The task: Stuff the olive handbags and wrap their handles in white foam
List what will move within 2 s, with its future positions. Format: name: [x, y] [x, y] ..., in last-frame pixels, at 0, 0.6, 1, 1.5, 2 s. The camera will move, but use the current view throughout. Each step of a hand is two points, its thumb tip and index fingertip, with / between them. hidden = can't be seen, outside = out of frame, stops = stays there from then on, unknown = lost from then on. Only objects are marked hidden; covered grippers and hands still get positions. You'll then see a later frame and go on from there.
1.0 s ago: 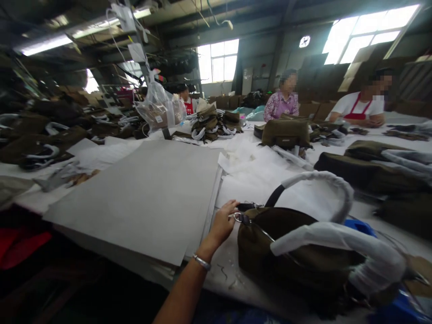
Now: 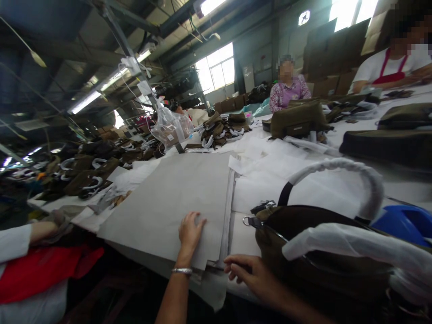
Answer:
left hand: [204, 221]/[200, 215] [204, 222]/[204, 215] [205, 225]/[205, 213] [210, 231]/[207, 213] [213, 230]/[206, 214]
right hand: [229, 265]/[222, 264] [234, 267]/[228, 268] stops

